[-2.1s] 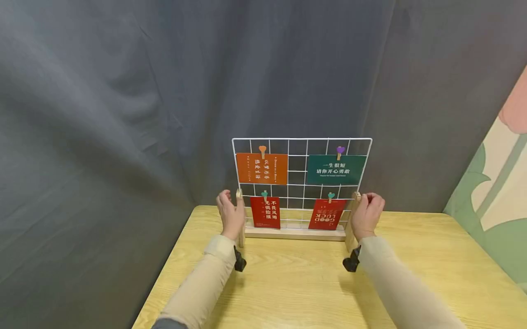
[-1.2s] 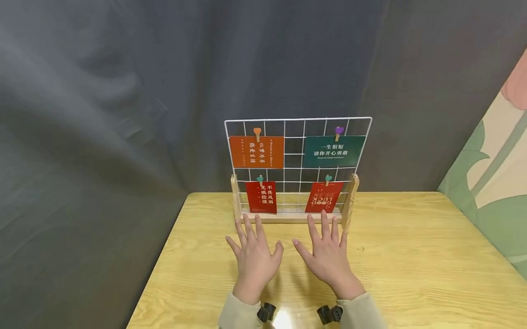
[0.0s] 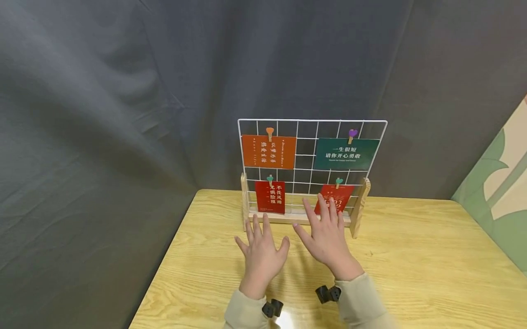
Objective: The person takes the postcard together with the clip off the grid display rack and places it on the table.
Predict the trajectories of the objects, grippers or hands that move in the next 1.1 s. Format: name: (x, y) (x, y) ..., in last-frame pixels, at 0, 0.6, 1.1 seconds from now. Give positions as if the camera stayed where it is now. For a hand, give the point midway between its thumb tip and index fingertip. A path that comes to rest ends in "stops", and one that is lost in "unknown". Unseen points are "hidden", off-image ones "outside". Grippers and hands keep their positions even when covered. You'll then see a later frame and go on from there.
left hand: (282, 227) (274, 213) (267, 193)
right hand: (305, 212) (292, 173) (284, 155)

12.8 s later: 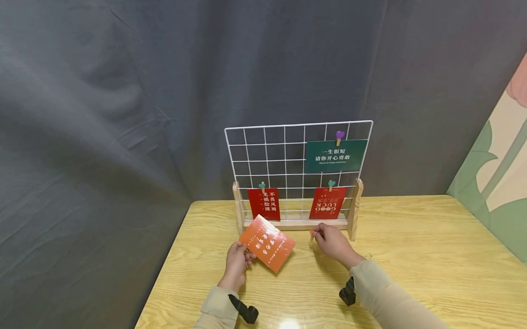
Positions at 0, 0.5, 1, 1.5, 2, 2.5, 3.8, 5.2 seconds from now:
orange postcard: (267, 244) (267, 245) (267, 246) (268, 246) (269, 246) (269, 247) (271, 251) (277, 256)
orange heart clip: (312, 237) (313, 238) (316, 239) (315, 241) (315, 241) (315, 242) (318, 245) (320, 248)
left hand: (252, 245) (252, 245) (253, 246) (252, 246) (253, 247) (252, 248) (256, 252) (266, 240)
right hand: (320, 235) (321, 237) (324, 238) (324, 239) (325, 240) (325, 242) (328, 246) (332, 231)

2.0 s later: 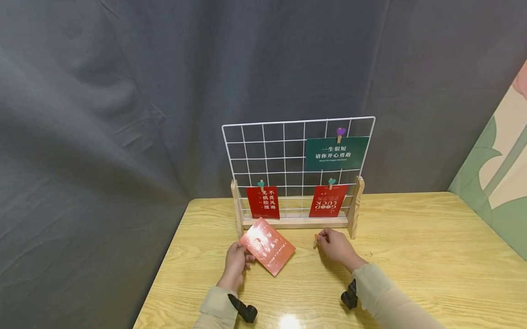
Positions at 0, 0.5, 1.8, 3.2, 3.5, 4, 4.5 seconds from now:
orange postcard: (268, 247) (268, 248) (270, 251) (276, 257) stops
left hand: (252, 247) (251, 247) (255, 251) (265, 240) (273, 232) (284, 222) (291, 214)
right hand: (325, 239) (325, 241) (328, 245) (333, 230) (333, 218) (343, 197) (350, 184)

